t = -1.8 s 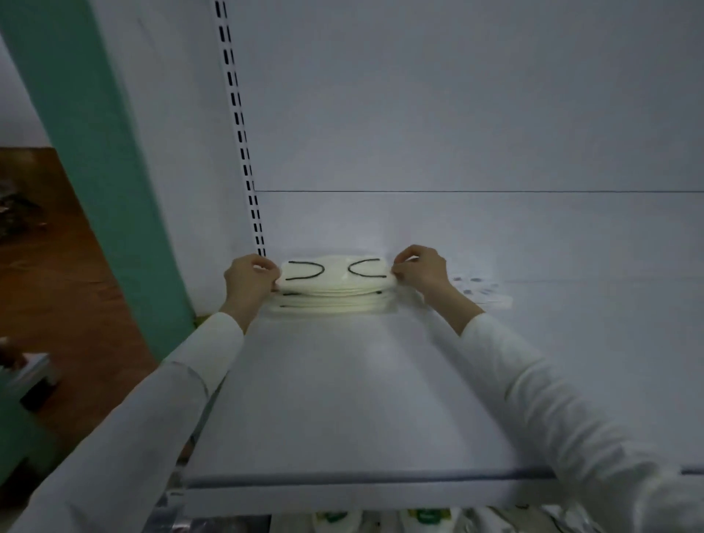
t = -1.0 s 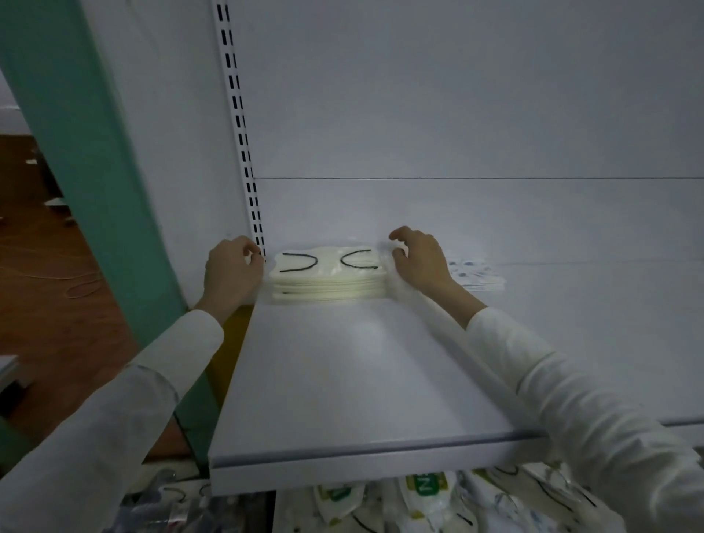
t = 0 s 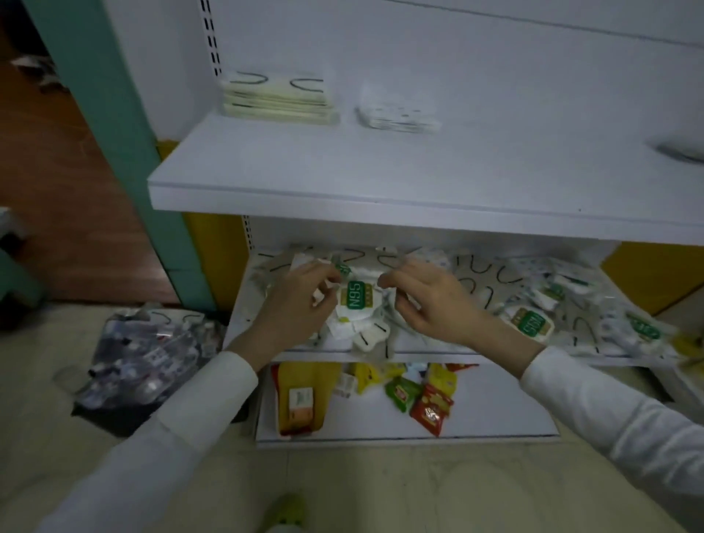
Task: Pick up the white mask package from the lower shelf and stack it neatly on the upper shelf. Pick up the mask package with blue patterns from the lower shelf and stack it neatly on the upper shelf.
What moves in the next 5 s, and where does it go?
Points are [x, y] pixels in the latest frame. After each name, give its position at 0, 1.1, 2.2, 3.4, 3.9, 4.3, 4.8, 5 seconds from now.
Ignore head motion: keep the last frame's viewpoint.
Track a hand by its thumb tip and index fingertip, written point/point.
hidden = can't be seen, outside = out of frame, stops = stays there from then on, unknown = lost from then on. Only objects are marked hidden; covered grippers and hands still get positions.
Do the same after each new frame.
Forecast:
blue-patterned mask package: [308, 263] [303, 268] [231, 313] [313, 298] [358, 242] [364, 132] [362, 146] [396, 128]
blue-patterned mask package: hidden hidden [293, 287] [329, 329] hidden hidden hidden hidden
left hand: [334, 287]/[340, 281] [258, 331]/[265, 327] [232, 322]/[226, 312] [312, 303]/[307, 294] [350, 250]/[342, 227] [308, 132]/[309, 107] [306, 143]/[310, 149] [340, 121]/[344, 111]
right hand: [399, 285]/[384, 282] [310, 279]/[324, 280] [299, 288]/[314, 288] [335, 312]/[337, 307] [402, 255]/[437, 269] [413, 135]/[444, 140] [418, 146]/[421, 157] [454, 131]/[453, 129]

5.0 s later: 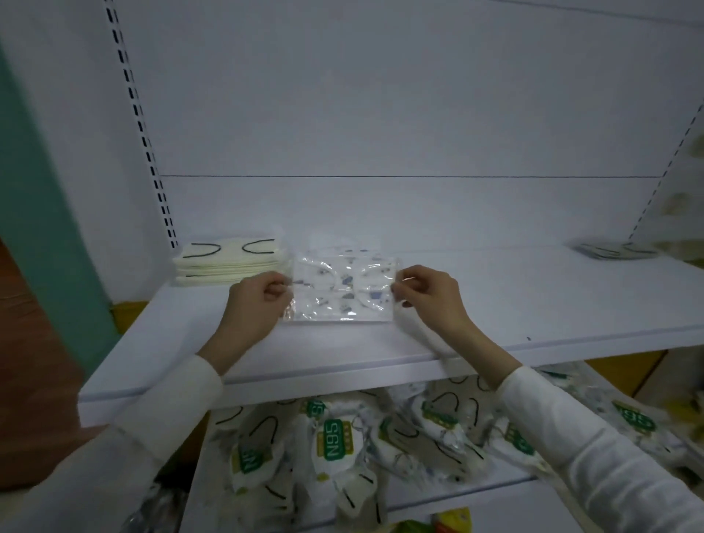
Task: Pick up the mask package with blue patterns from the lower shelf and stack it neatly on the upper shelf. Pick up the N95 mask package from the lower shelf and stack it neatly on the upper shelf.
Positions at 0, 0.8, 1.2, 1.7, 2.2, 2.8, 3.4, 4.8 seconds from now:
blue-patterned mask package: [342, 288] [352, 251] stops
N95 mask package: [334, 442] [334, 442] [334, 442] [334, 442] [334, 442] [335, 439] [345, 443] outside
N95 mask package: [252, 462] [252, 462] [252, 462] [252, 462] [252, 462] [252, 462] [252, 462] [319, 471]
left hand: [287, 293]/[291, 283] [315, 253]/[319, 260] [328, 251]/[322, 240] [321, 315]/[331, 310] [262, 448]/[271, 449] [273, 528]/[288, 522] [331, 485]/[326, 479] outside/[198, 528]
right hand: [396, 285]/[395, 281] [389, 249]/[386, 248] [396, 237]/[387, 233] [392, 293]/[375, 280] [371, 436]/[356, 442] [352, 446]/[368, 451] [349, 487]/[349, 471] [325, 463]/[338, 455]

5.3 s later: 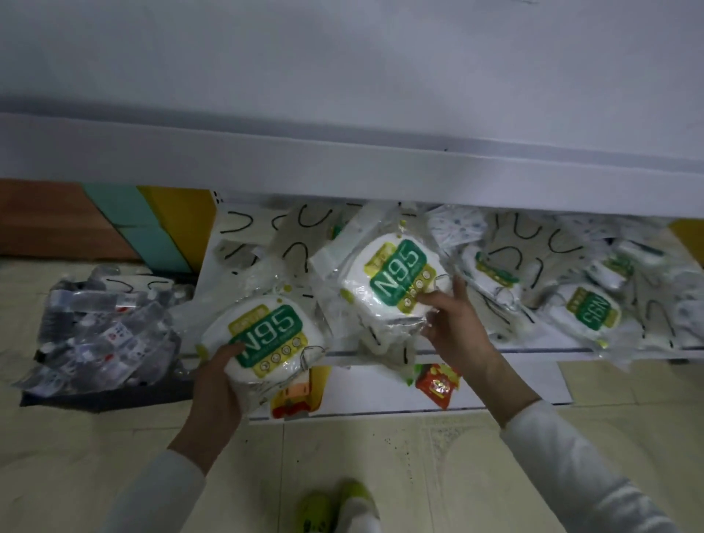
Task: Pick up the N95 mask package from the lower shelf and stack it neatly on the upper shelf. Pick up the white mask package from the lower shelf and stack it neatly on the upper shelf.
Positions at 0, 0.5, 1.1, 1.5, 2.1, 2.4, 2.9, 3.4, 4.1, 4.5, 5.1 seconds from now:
N95 mask package: [264, 336] [335, 287] outside outside outside outside outside outside outside hidden hidden
N95 mask package: [394, 275] [366, 360] hidden hidden outside outside outside outside outside outside hidden
left hand: [246, 344]/[248, 326] [326, 295]/[319, 276] outside/[670, 295] outside outside outside outside outside [500, 343]/[505, 334] [485, 310]/[489, 303] [474, 296]/[489, 302]
right hand: [411, 299]/[428, 270] [361, 313]/[398, 304] outside outside outside outside outside outside [673, 339]/[637, 329] [561, 279]/[547, 279] [535, 259]/[522, 262]

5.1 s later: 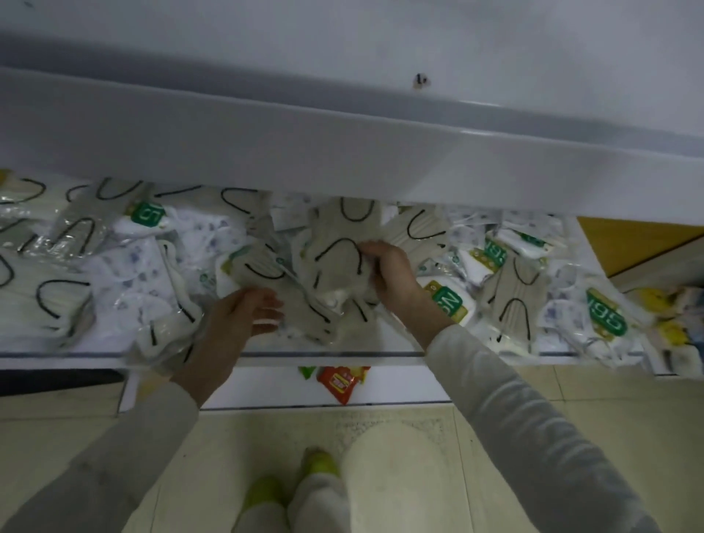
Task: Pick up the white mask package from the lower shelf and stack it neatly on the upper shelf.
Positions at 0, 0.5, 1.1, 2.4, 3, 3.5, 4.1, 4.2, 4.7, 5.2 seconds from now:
grey-white mask package with black loops: [343, 240] [221, 304] [171, 321] [300, 303] [300, 303] [298, 302] [315, 330] [306, 333] [300, 324] [336, 334]
grey-white mask package with black loops: [416, 233] [416, 233] [416, 233] [416, 233] [412, 244] [404, 271] [370, 355] [348, 377] [341, 282] hidden
left hand: [260, 290]/[278, 298] [211, 309]/[217, 310] [160, 329]/[163, 314] [293, 311]/[288, 283] [297, 315]/[290, 288] [289, 312]/[287, 278] [303, 338]/[310, 309] [305, 336]/[316, 312] [272, 306]/[301, 304] [335, 315]/[332, 299]
right hand: [350, 247]/[348, 250] [245, 326]/[237, 318] [298, 302]/[293, 312] [396, 259]/[389, 269] [441, 252]/[432, 248] [429, 254]/[435, 249] [369, 319]/[361, 323] [336, 331]/[333, 330] [297, 347]/[274, 323] [376, 289]/[392, 272]

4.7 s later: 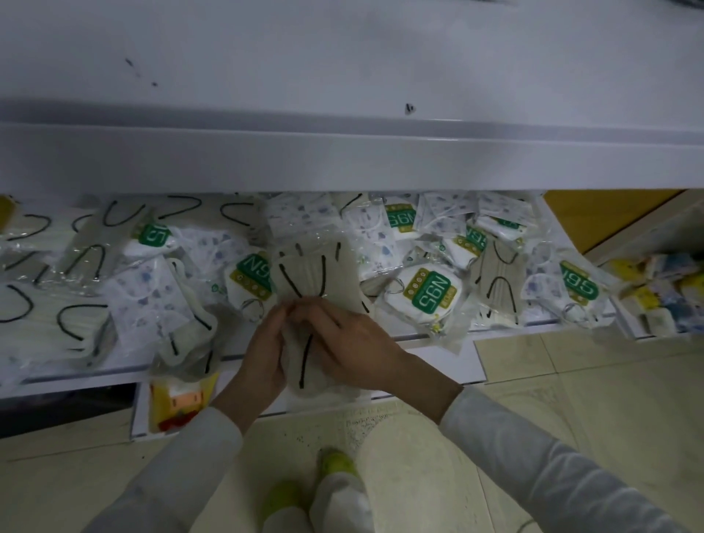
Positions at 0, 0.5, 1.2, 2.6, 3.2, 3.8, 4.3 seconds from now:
grey-white mask package with black loops: [316, 313] [346, 321] [381, 319] outside outside outside outside
left hand: [287, 302]/[313, 297] [345, 303]/[339, 291] [379, 331]/[380, 281] outside outside outside outside
right hand: [316, 333]/[293, 314] [376, 278]/[388, 261] [411, 287]/[439, 222] outside outside outside outside

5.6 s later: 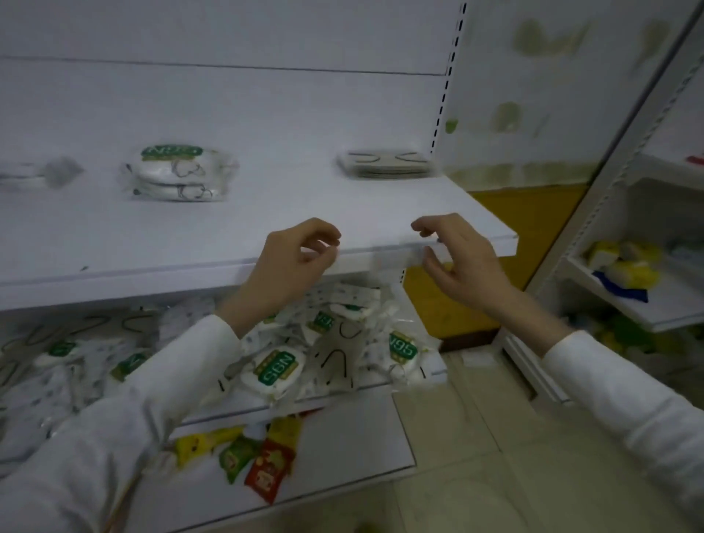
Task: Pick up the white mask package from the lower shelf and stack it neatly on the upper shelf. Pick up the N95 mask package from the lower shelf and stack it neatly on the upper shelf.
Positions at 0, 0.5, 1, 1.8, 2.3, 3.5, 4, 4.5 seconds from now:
N95 mask package: [400, 349] [400, 349] [402, 345] [344, 362] [201, 413] [252, 388] [230, 391] [118, 438]
N95 mask package: [274, 369] [274, 369] [274, 369] [274, 369] [276, 367] [242, 353] [227, 351] hidden
left hand: [333, 246]/[338, 237] [321, 377]/[328, 374] [344, 404]/[352, 401] [318, 371]/[312, 364] [194, 413]/[185, 402] [204, 378]/[230, 375] [223, 407]/[215, 396] [103, 461]/[89, 439]
right hand: [424, 244]/[415, 224] [425, 345]/[419, 345] [400, 354]/[408, 362] [358, 361]/[359, 351] [275, 389]/[279, 400] [262, 342]/[266, 338] [254, 346]/[258, 347] [194, 358]/[206, 368]

